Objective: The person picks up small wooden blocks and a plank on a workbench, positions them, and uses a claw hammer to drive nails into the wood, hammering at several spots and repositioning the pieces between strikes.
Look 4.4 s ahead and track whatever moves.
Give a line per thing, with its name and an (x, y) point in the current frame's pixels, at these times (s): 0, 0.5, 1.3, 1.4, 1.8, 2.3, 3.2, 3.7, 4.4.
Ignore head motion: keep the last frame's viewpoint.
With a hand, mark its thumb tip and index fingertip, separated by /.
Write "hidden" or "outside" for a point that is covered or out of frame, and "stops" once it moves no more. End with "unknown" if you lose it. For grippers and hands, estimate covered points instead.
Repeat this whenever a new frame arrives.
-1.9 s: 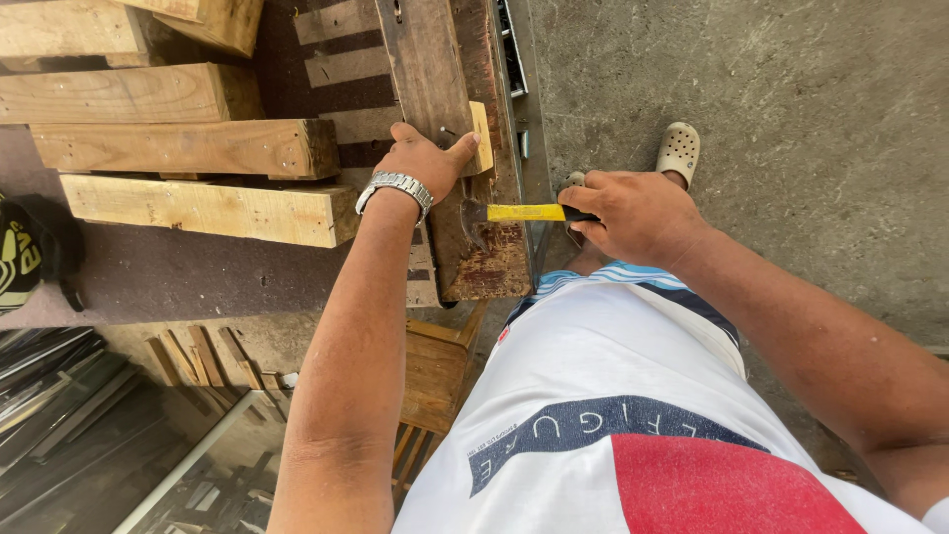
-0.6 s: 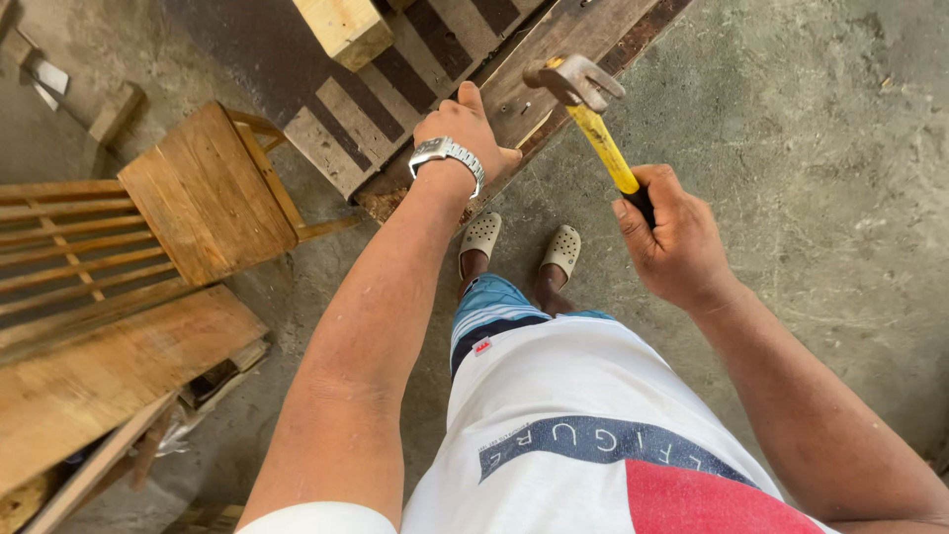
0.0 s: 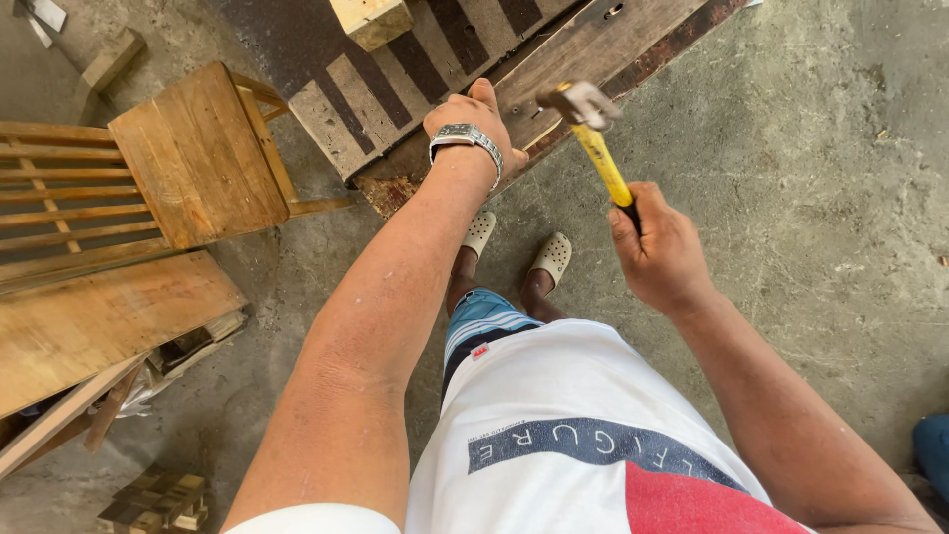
yellow-handled claw hammer: (607, 168) (659, 172) (718, 143) (871, 221) (638, 172) (771, 106) (849, 110) (634, 155) (599, 165)
long weathered dark plank: (630, 33) (646, 14) (643, 12) (651, 4) (655, 5) (645, 15) (641, 25) (624, 39) (648, 8)
left hand: (529, 162)/(470, 86) (527, 164)/(471, 102) (528, 163)/(468, 99) (530, 163)/(470, 100) (529, 163)/(470, 99) (531, 163)/(470, 94) (529, 165)/(470, 101) (533, 162)/(476, 110) (534, 166)/(472, 94)
right hand: (612, 215)/(619, 203) (634, 202)/(635, 205) (680, 207)/(683, 199) (756, 243)/(741, 211) (628, 226)/(630, 233) (739, 183)/(718, 187) (788, 182)/(755, 191) (632, 207)/(644, 218) (629, 199)/(644, 203)

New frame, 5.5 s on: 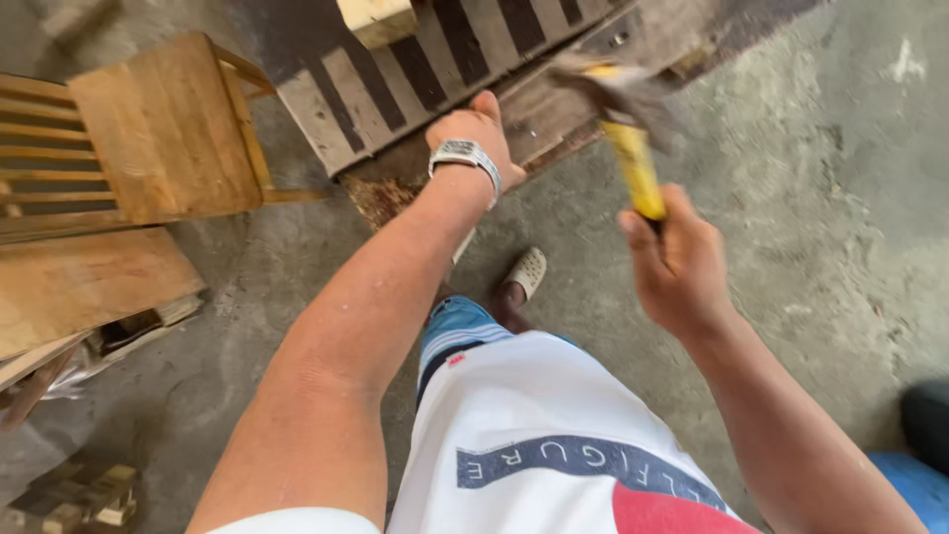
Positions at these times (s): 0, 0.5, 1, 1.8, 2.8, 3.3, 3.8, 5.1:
yellow-handled claw hammer: (638, 171) (633, 189) (614, 246) (632, 268) (611, 226) (631, 247) (625, 225) (710, 52)
long weathered dark plank: (660, 33) (652, 40) (644, 48) (639, 46) (655, 43) (672, 21) stops
handful of dark nails: hidden hidden hidden hidden hidden hidden (447, 132) (480, 130)
left hand: (525, 180)/(476, 98) (519, 176)/(469, 104) (520, 182)/(468, 105) (548, 99)/(536, 83) (551, 97)/(537, 79) (483, 72)/(492, 66) (440, 129)/(443, 121) (489, 121)/(480, 118)
right hand: (627, 222)/(641, 225) (598, 215)/(612, 218) (604, 270)/(612, 285) (619, 275)/(621, 261) (608, 232)/(597, 220) (624, 267)/(628, 238) (623, 269)/(630, 208) (729, 96)/(697, 54)

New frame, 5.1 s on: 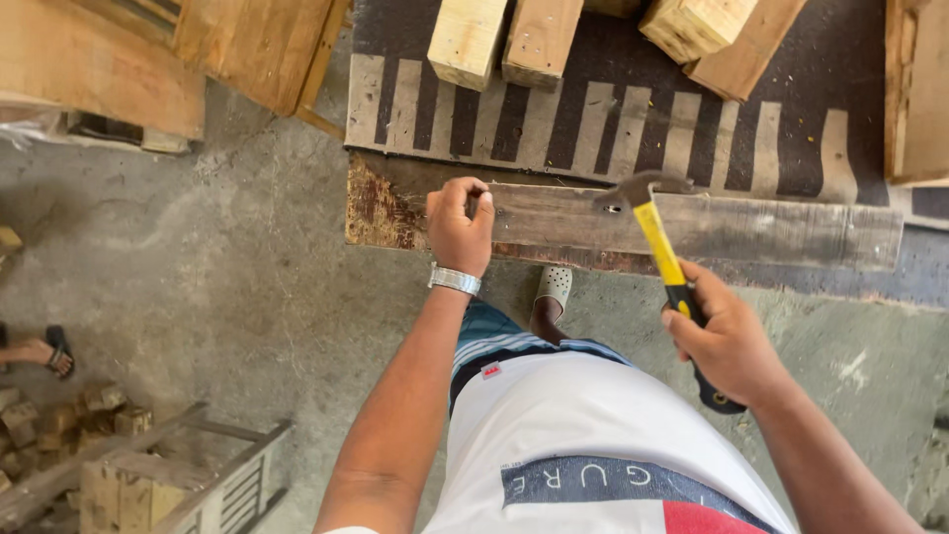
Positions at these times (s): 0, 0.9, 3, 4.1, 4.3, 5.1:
yellow-handled claw hammer: (670, 271) (580, 232) (590, 237) (654, 175) (619, 124) (563, 132)
long weathered dark plank: (690, 227) (690, 227) (655, 226) (647, 210) (618, 236) (630, 214)
left hand: (488, 196)/(482, 189) (490, 198)/(486, 194) (515, 239)/(515, 213) (583, 266)/(571, 265) (618, 207)/(602, 200) (635, 158)/(628, 169)
right hand: (660, 314)/(663, 265) (588, 269)/(594, 249) (609, 277)/(616, 266) (672, 240)/(666, 209) (652, 173)/(634, 147) (608, 146)/(602, 127)

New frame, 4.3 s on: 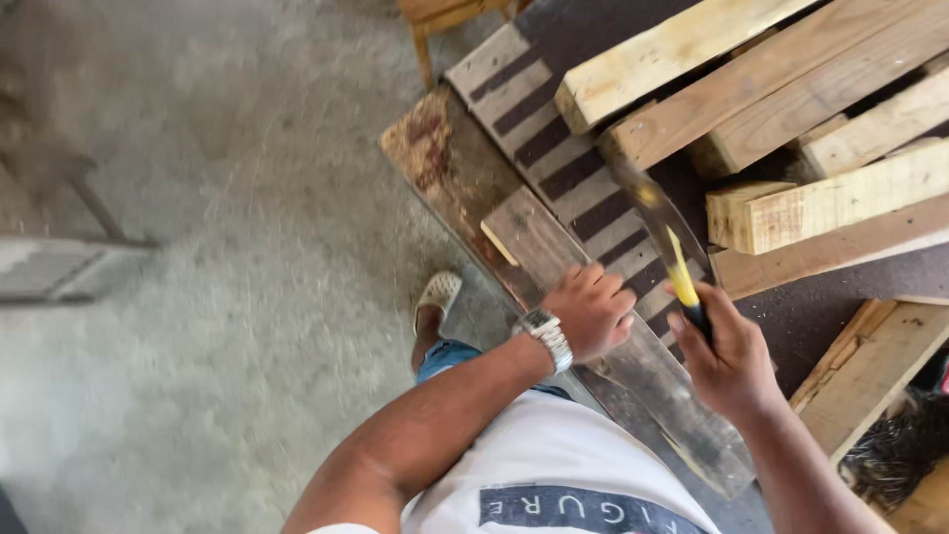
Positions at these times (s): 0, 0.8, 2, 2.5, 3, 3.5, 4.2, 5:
yellow-handled claw hammer: (681, 274) (630, 251) (806, 263) (690, 210) (884, 280) (639, 230) (797, 157) (615, 246)
left hand: (625, 326)/(619, 312) (653, 305)/(642, 307) (650, 306)/(632, 312) (652, 302)/(638, 307) (648, 304)/(633, 313) (648, 303)/(640, 308) (654, 300)/(641, 304) (645, 307)/(631, 314)
right hand: (674, 323)/(675, 298) (653, 281)/(659, 266) (839, 276)/(782, 270) (686, 253)/(693, 258) (678, 261)/(683, 269) (656, 250)/(666, 251) (735, 205)/(738, 219) (663, 260)/(670, 253)

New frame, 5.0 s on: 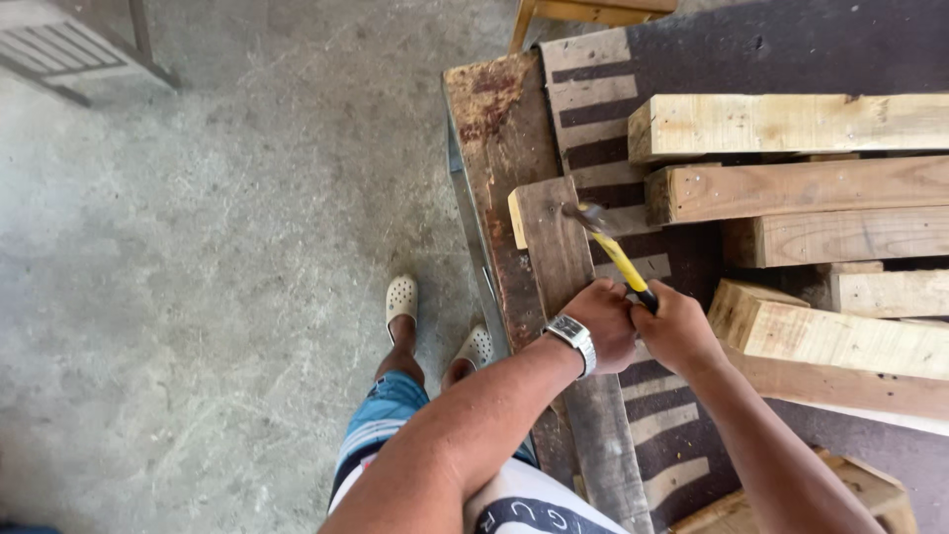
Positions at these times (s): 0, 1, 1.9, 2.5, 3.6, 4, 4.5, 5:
yellow-handled claw hammer: (623, 264) (885, 289) (686, 268) (647, 429) stops
long weathered dark plank: (584, 374) (584, 358) (579, 374) (583, 381) (561, 420) (562, 420) (559, 411) (560, 409)
left hand: (619, 341)/(602, 342) (629, 336)/(615, 337) (633, 336)/(631, 333) (542, 390)/(618, 367) (504, 373)/(583, 372) stops
right hand: (659, 303)/(669, 301) (812, 285)/(801, 301) (667, 317)/(679, 326) (568, 521)/(574, 502) (506, 375)/(554, 421) (499, 404)/(545, 410) (517, 406)/(540, 399) (519, 396)/(545, 395)

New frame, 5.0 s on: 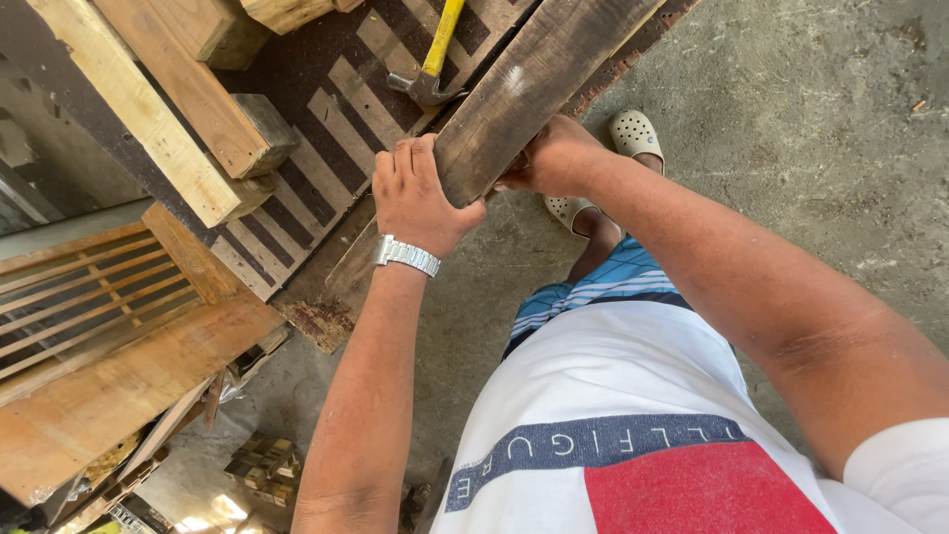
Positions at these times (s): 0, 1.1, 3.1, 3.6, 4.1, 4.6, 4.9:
yellow-handled claw hammer: (449, 18) (449, 18) (381, 36) (524, 330) (433, 391) (426, 494) (431, 510)
long weathered dark plank: (492, 122) (457, 146) (457, 146) (457, 146) hidden hidden hidden
small thin brown wooden block: (501, 184) hidden (473, 173) hidden hidden hidden hidden
handful of dark nails: hidden hidden (630, 487) outside outside outside outside
left hand: (477, 206)/(430, 139) (442, 120)/(415, 79) (609, 493)/(625, 491) outside outside outside outside
right hand: (491, 189)/(486, 150) (711, 173)/(705, 120) (424, 23)/outside (542, 321)/(519, 305) (454, 387)/(455, 376) (424, 476)/(433, 465) (433, 501)/(437, 489)

